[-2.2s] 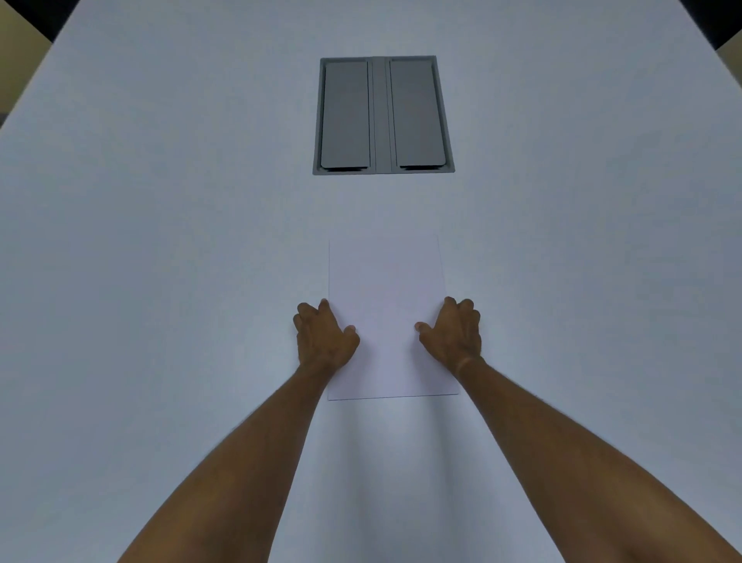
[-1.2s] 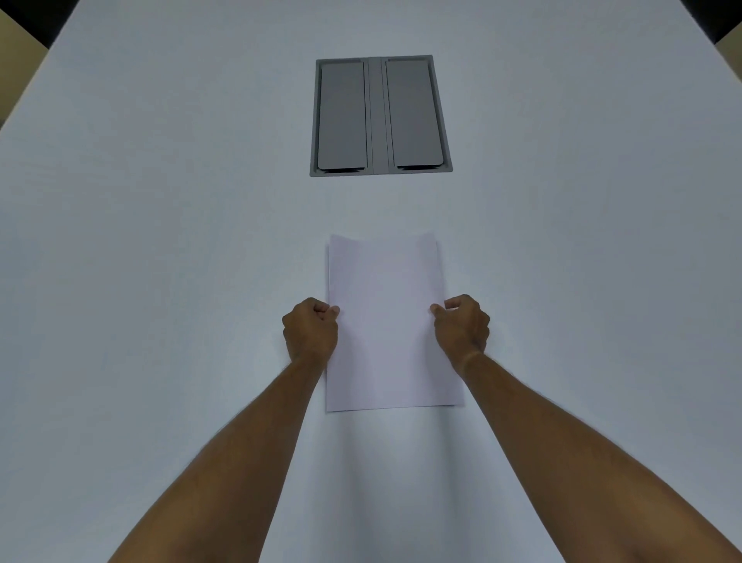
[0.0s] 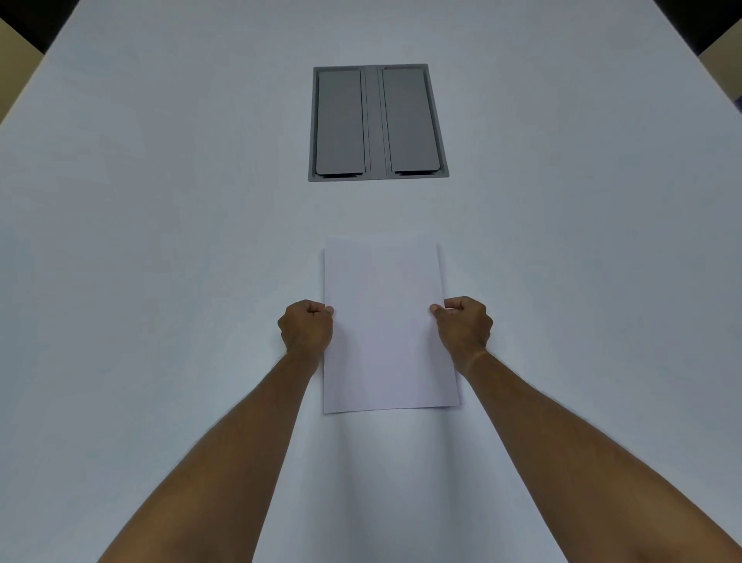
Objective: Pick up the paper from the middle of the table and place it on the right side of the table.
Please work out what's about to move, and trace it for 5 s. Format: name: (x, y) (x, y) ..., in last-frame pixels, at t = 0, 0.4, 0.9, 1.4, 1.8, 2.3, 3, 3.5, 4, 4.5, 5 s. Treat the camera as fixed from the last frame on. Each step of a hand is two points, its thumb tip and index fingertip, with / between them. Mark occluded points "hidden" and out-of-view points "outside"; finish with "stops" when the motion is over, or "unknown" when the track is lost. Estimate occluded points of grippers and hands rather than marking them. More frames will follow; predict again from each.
white paper sheet: (387, 322) (393, 302) (472, 298) outside outside outside outside outside outside outside outside
left hand: (327, 309)/(328, 313) (326, 289)/(328, 295) (392, 267)/(392, 274) (622, 318)/(623, 332) outside outside outside outside (735, 269)/(737, 275) (670, 286)/(666, 293) (643, 278)/(645, 285)
right hand: (434, 306)/(442, 307) (451, 292)/(453, 296) (549, 302)/(547, 300) outside outside outside outside outside outside outside outside

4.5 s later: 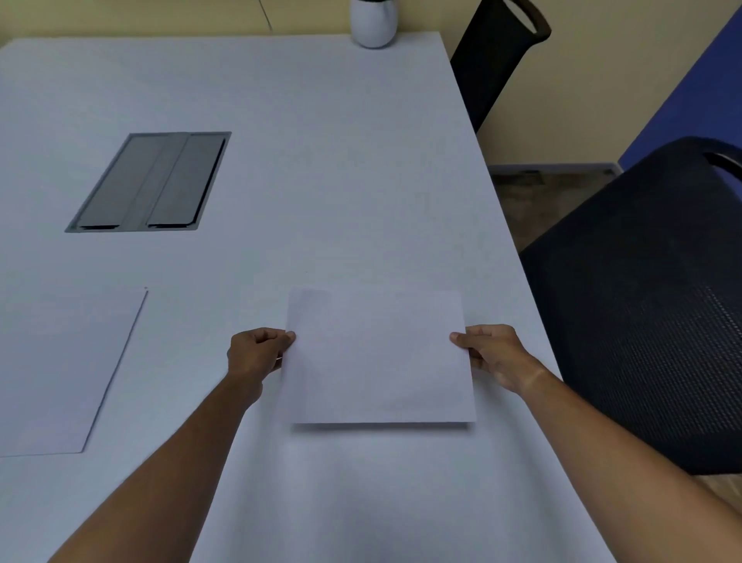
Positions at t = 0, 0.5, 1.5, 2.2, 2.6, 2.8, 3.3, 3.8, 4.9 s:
left hand: (293, 335)/(291, 342) (302, 327)/(300, 334) (303, 333)/(298, 333) (324, 331)/(297, 282) (315, 329)/(285, 270) (297, 334)/(262, 270) (203, 427)/(135, 339) outside outside
right hand: (450, 339)/(453, 340) (442, 334)/(455, 333) (443, 335)/(448, 336) (399, 326)/(429, 282) (367, 325)/(403, 271) (351, 333)/(390, 273) (275, 412)/(320, 318) outside/(52, 441) outside

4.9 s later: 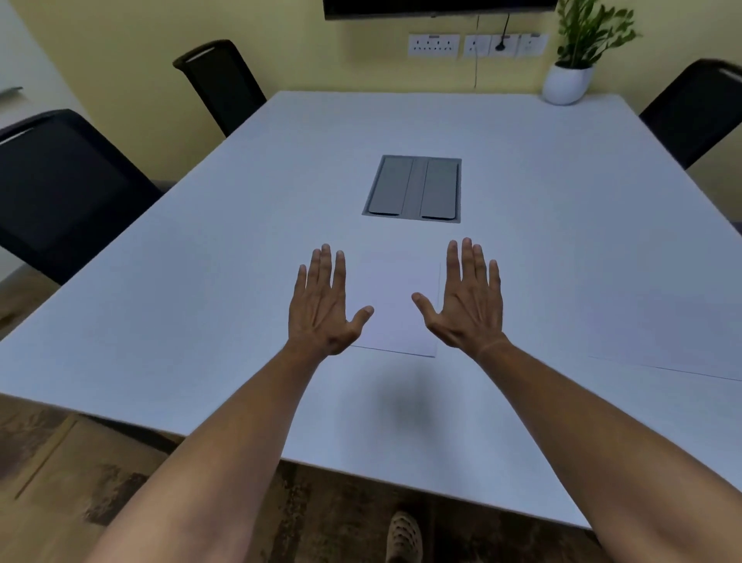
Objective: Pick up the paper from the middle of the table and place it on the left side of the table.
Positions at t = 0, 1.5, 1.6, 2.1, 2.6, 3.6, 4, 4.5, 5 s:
white paper sheet: (392, 304) (392, 304) (392, 304) (392, 302) (391, 294) (363, 268) (318, 268) (214, 291) (102, 278)
left hand: (369, 300)/(335, 248) (363, 291)/(346, 280) (361, 291)/(348, 286) (360, 292)/(351, 287) (355, 286)/(350, 286) (318, 257)/(317, 257) (267, 258)/(265, 260) (146, 288)/(144, 291) (37, 277)/(31, 280)
right hand: (418, 291)/(457, 243) (404, 311)/(434, 309) (404, 310)/(434, 308) (403, 309)/(436, 298) (425, 297)/(434, 300) (396, 281)/(397, 287) (358, 281)/(356, 285) (263, 302)/(264, 305) (148, 287)/(148, 290)

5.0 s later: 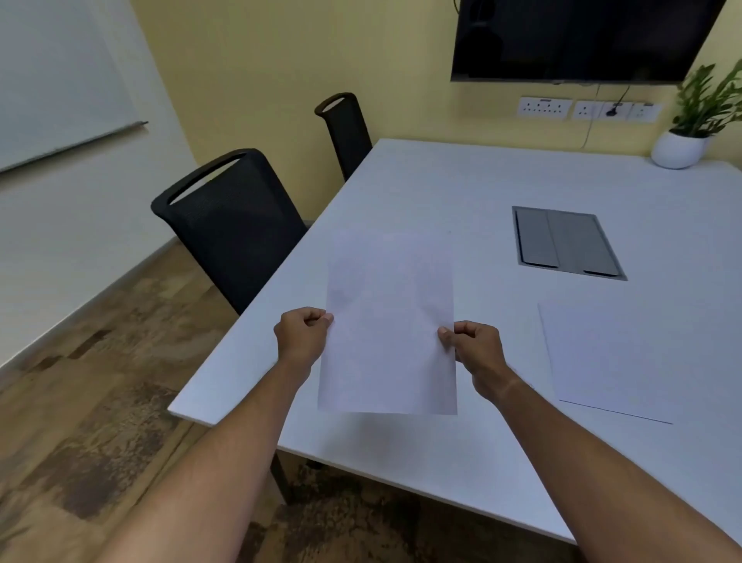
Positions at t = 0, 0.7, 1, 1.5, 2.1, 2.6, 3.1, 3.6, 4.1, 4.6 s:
white paper sheet: (388, 320) (353, 287) (362, 255) (354, 241) (345, 265) (344, 270) (340, 284) stops
left hand: (329, 315)/(330, 318) (308, 278)/(308, 279) (306, 260)/(308, 276) (315, 260)/(314, 260) (299, 262)/(302, 260) (296, 259)/(295, 260) (301, 269)/(298, 268) stops
right hand: (441, 334)/(439, 337) (390, 278)/(390, 281) (393, 259)/(396, 262) (382, 249)/(384, 252) (401, 242)/(401, 254) (395, 265)/(396, 269) (385, 284)/(387, 290) stops

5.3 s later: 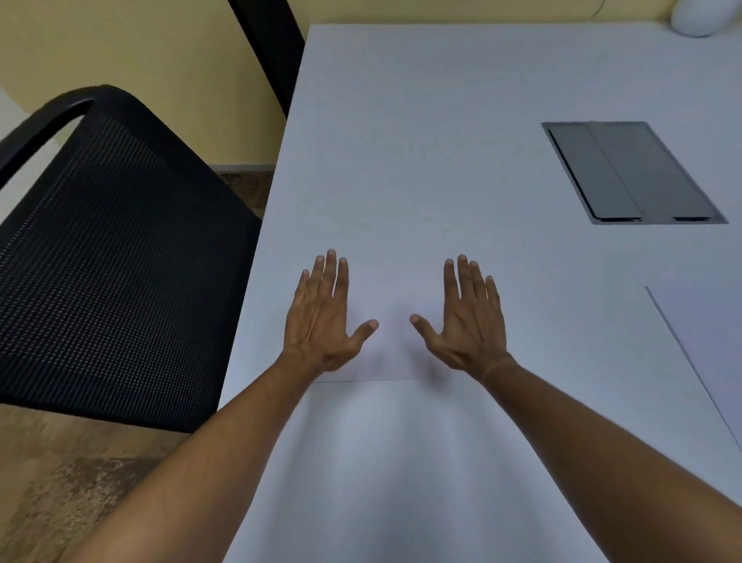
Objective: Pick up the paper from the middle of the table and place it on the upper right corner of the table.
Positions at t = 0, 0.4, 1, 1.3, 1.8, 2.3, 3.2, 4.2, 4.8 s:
white paper sheet: (710, 342) (710, 342) (710, 342) (710, 342) (710, 342) (710, 342) (710, 342) (725, 362) outside
left hand: (373, 315)/(339, 257) (450, 325)/(416, 249) outside outside outside outside outside/(688, 347) (708, 358)/(690, 353) (730, 346)/(728, 344)
right hand: (416, 312)/(454, 260) (483, 327)/(532, 266) outside outside outside outside outside outside outside

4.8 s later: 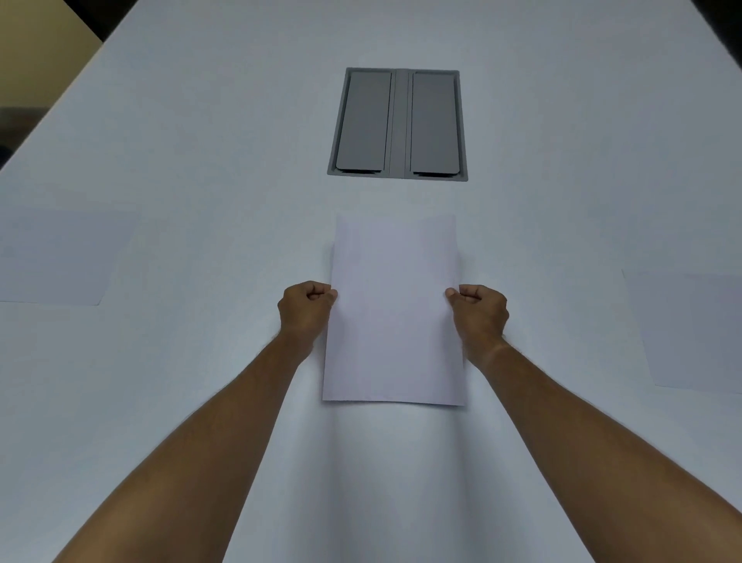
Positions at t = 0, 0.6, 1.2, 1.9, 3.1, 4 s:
white paper sheet: (394, 308) (477, 264) outside hidden hidden outside
left hand: (332, 293)/(332, 291) (394, 225)/(392, 237) (612, 281)/(611, 290) outside unknown
right hand: (449, 290)/(455, 290) (557, 259)/(562, 256) outside unknown

